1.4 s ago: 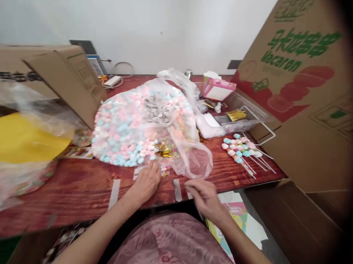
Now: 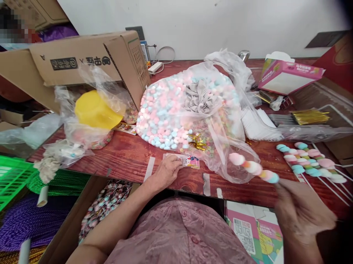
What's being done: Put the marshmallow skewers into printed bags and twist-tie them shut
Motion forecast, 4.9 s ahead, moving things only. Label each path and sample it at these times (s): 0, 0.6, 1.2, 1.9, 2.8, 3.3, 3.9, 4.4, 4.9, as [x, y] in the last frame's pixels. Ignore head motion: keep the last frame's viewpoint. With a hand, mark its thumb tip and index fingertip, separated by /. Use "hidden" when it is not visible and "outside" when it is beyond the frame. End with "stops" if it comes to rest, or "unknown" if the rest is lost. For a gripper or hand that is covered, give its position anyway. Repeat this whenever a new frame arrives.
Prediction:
pink, white and blue marshmallow skewer: [254, 168] [212, 164] [201, 169] [195, 172] [191, 177] [188, 184] [195, 186] [192, 189] [188, 190]
printed clear candy bag: [183, 161] [183, 162] [184, 163] [176, 173] [181, 177] [183, 186] [189, 186] [189, 190] [186, 190]
left hand: [182, 165]/[183, 169] [182, 165]/[178, 167] [183, 168]/[182, 173] [189, 177]/[187, 173] [187, 178]/[185, 175] [196, 206]/[189, 191] [199, 201]/[196, 194] [201, 215]/[196, 198] [195, 204]/[198, 188]
right hand: [273, 190]/[271, 179] [233, 175]/[229, 173] [228, 174]/[218, 174] [225, 180]/[213, 175] [217, 181]/[211, 183] [208, 175]/[207, 179] [216, 181]/[215, 186] [211, 184]/[212, 189] [196, 190]/[195, 190]

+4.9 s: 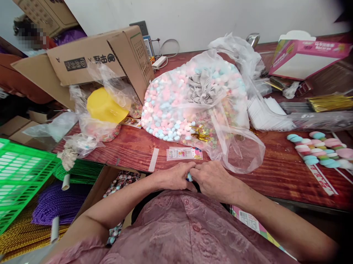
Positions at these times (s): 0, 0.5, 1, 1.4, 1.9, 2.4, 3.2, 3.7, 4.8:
pink, white and blue marshmallow skewer: [189, 177] [186, 173] [187, 177] [185, 181] [185, 177] [183, 169] [181, 169] [184, 167] [178, 178]
printed clear candy bag: [186, 175] [183, 175] [185, 177] [184, 181] [185, 177] [183, 169] [181, 169] [184, 167] [178, 178]
left hand: [196, 190]/[199, 176] [189, 198]/[184, 182] [193, 198]/[185, 184] [195, 207]/[185, 189] [197, 198]/[187, 183] [199, 187]/[193, 177] [187, 157]/[185, 161] [181, 154]/[187, 158] [195, 165]/[190, 172]
right hand: [196, 177]/[196, 178] [210, 164]/[204, 169] [211, 173]/[205, 179] [206, 176]/[202, 183] [204, 170]/[202, 179] [196, 163]/[188, 162] [193, 157]/[185, 150] [189, 157]/[185, 156] [199, 162]/[186, 161]

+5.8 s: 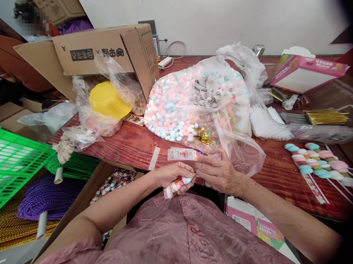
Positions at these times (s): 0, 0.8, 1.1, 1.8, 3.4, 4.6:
pink, white and blue marshmallow skewer: [178, 186] [182, 163] [172, 168] [172, 172] [177, 175] [183, 173]
printed clear candy bag: [178, 186] [182, 163] [172, 168] [172, 172] [177, 175] [183, 173]
gold twist tie: hidden hidden hidden [268, 137] [191, 167] [185, 158]
left hand: [196, 176]/[190, 179] [187, 166]/[186, 166] [182, 157]/[176, 158] [182, 160]/[178, 162] [188, 162]/[185, 167] unknown
right hand: [201, 176]/[197, 176] [230, 162]/[222, 157] [274, 152]/[266, 152] [269, 141]/[265, 145] [196, 171]/[195, 175] [193, 167]/[189, 160]

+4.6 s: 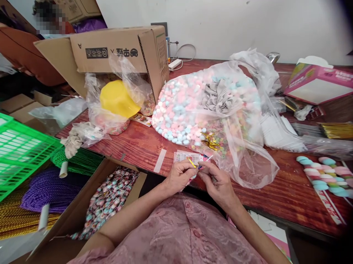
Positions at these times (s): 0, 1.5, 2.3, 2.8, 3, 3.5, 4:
pink, white and blue marshmallow skewer: [190, 178] [188, 195] [185, 199] [183, 198] [184, 193] [205, 165] [212, 186]
printed clear candy bag: [190, 178] [188, 195] [185, 199] [183, 198] [184, 193] [205, 165] [213, 188]
gold twist tie: [193, 164] [205, 184] hidden hidden hidden [209, 157] [212, 158]
right hand: [202, 173]/[198, 165] [215, 193]/[206, 195] [214, 210]/[202, 209] [208, 213]/[200, 213] [207, 205]/[201, 207] [215, 160]/[216, 167] [217, 162]/[214, 165]

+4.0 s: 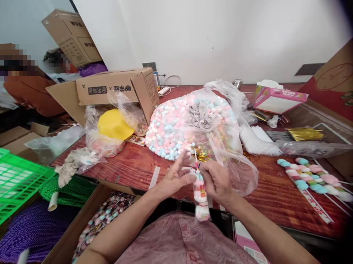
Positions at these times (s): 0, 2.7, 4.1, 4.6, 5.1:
blue, pink and blue marshmallow skewer: hidden hidden [323, 186] [297, 184] [288, 180]
left hand: [197, 176]/[193, 154] [163, 215]/[159, 219] [188, 175]/[188, 178] stops
right hand: [202, 172]/[199, 175] [223, 195]/[223, 190] [318, 194]/[319, 198] [345, 190]/[349, 198] [307, 152]/[315, 166]

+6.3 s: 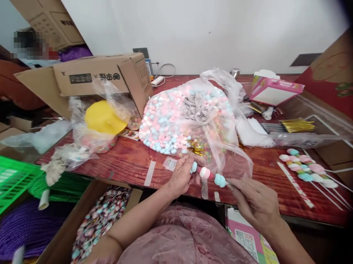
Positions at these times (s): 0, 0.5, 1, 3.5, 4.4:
blue, pink and blue marshmallow skewer: [206, 174] [191, 179] [185, 177] [240, 172] [227, 175]
left hand: [195, 154]/[205, 165] [193, 168]/[194, 172] [184, 164]/[188, 168] [138, 171]/[142, 163] [181, 174]/[186, 173]
right hand: [231, 188]/[226, 182] [214, 191]/[209, 187] [200, 194]/[196, 191] [242, 190]/[242, 190] [238, 193]/[236, 191]

